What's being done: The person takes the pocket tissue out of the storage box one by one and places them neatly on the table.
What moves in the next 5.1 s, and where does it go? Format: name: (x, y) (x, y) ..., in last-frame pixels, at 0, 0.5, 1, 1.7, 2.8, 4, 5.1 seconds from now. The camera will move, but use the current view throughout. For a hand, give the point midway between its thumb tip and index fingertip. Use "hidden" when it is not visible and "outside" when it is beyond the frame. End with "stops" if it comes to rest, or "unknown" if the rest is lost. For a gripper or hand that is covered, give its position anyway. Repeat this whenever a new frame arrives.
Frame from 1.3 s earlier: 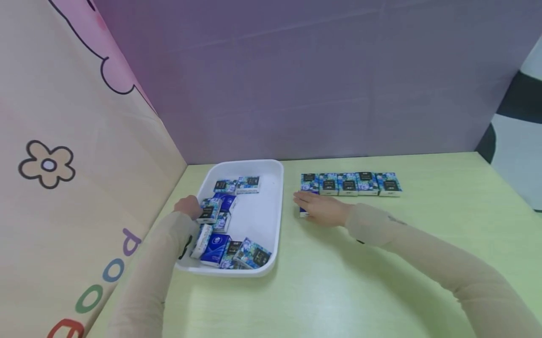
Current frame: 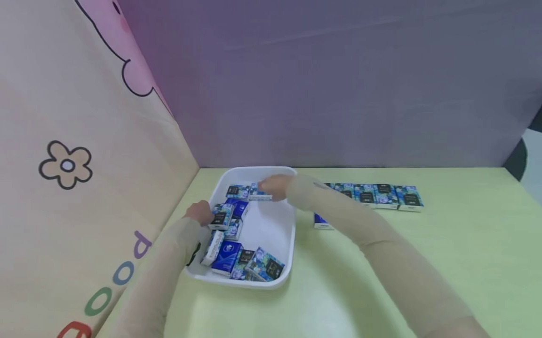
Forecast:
blue floral tissue pack: (259, 192) (260, 194) (258, 193) (259, 195) (262, 199) (267, 194) (295, 185)
right hand: (268, 195) (263, 194) (260, 188) (263, 195) (270, 204) (273, 200) (296, 189)

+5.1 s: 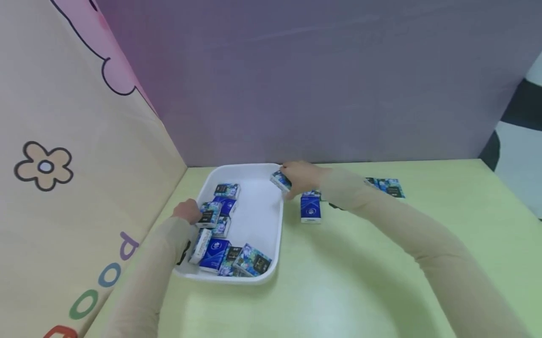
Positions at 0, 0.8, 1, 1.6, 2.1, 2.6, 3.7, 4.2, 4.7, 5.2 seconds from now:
blue floral tissue pack: (282, 181) (334, 209) (337, 220) (336, 223) (331, 217) (330, 211) stops
right hand: (283, 185) (335, 212) (338, 222) (340, 225) (336, 219) (331, 213) (329, 211) (290, 226) (253, 259) (250, 262)

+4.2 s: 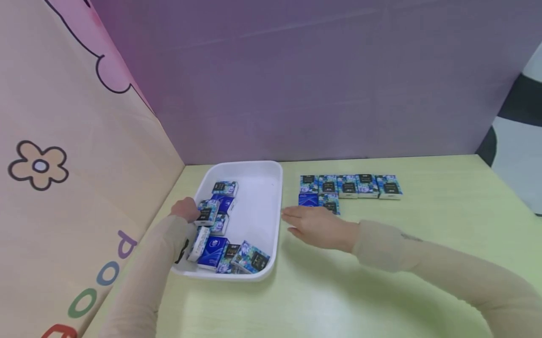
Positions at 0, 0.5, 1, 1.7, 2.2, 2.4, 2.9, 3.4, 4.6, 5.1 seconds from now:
blue floral tissue pack: (252, 258) (252, 258) (247, 261) (243, 261) (239, 258) (239, 259) (239, 258) (242, 251) (309, 204) (338, 202)
right hand: (287, 224) (251, 257) (248, 259) (243, 256) (239, 259) (239, 258) (239, 258) (243, 250) (308, 203) (337, 202)

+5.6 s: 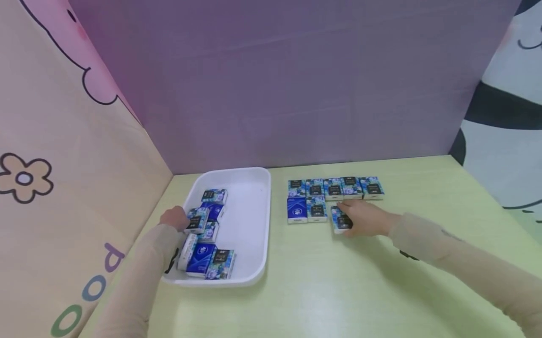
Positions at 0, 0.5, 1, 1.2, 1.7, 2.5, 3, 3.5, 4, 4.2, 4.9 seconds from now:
blue floral tissue pack: (341, 220) (341, 224) (337, 218) (336, 214) (336, 209) stops
right hand: (341, 219) (341, 226) (340, 220) (339, 216) (337, 212) (302, 209) (229, 256) (223, 274) (222, 265) (222, 264) (226, 254)

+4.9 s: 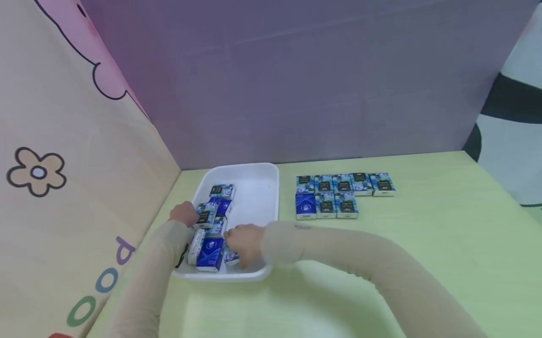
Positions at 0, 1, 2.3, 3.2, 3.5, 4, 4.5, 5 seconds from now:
blue floral tissue pack: (233, 254) (281, 212) (369, 206) (371, 213) (369, 211) (368, 206) stops
right hand: (235, 250) (280, 212) (367, 205) (369, 214) (367, 213) (366, 210) stops

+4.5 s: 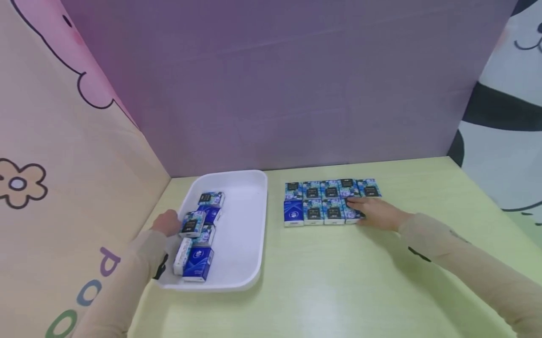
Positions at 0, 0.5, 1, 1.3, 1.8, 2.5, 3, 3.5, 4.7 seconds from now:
right hand: (353, 214) (353, 214) (300, 214) (241, 229) (209, 260) (203, 276) (198, 266) (198, 266) (204, 273)

